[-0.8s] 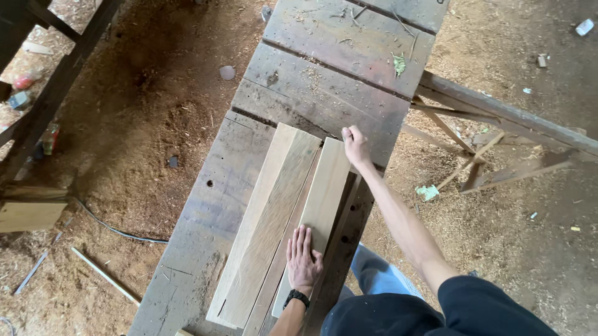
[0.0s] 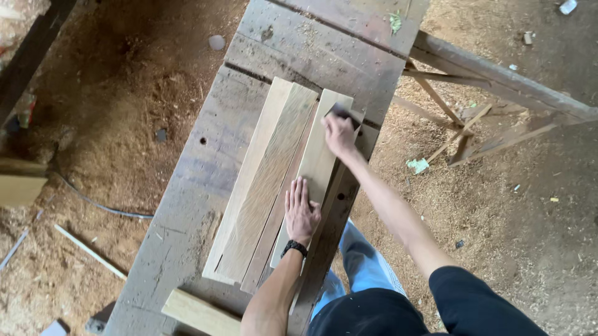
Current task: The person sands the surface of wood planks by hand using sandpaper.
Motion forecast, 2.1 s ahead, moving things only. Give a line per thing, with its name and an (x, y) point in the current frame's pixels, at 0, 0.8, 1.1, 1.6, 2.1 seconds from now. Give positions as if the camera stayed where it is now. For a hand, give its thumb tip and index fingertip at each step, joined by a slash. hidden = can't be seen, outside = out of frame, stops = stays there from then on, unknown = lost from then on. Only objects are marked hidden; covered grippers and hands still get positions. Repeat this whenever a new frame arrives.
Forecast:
dark piece of sandpaper: (343, 114) (345, 106) (320, 163) (339, 118) (338, 118)
right hand: (323, 124)/(324, 131) (332, 116)/(334, 122) (320, 167)/(326, 173) (329, 127)/(337, 143) (325, 123)/(326, 134)

